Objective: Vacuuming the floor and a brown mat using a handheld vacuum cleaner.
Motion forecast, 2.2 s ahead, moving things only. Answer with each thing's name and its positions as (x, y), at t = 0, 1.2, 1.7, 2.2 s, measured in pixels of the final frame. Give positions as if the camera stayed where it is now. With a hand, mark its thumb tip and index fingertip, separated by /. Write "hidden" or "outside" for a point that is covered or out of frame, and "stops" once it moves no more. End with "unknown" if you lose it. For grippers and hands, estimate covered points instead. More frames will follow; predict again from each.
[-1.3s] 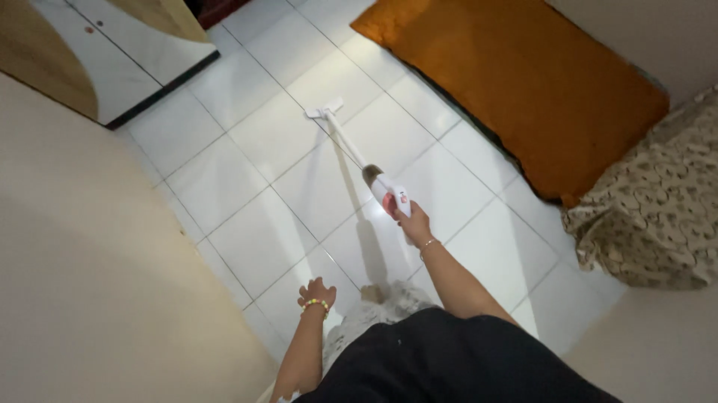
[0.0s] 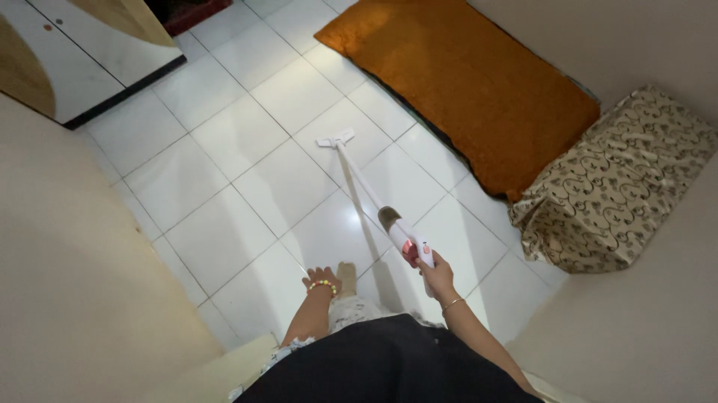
white stick vacuum cleaner: (389, 218) (387, 189) (400, 243) (373, 216)
left hand: (338, 281)/(328, 272) (333, 255)/(324, 248) (346, 301)/(336, 292) (318, 292)/(308, 282)
right hand: (415, 259)/(423, 250) (404, 227)/(408, 225) (420, 286)/(420, 280) (389, 251)/(390, 249)

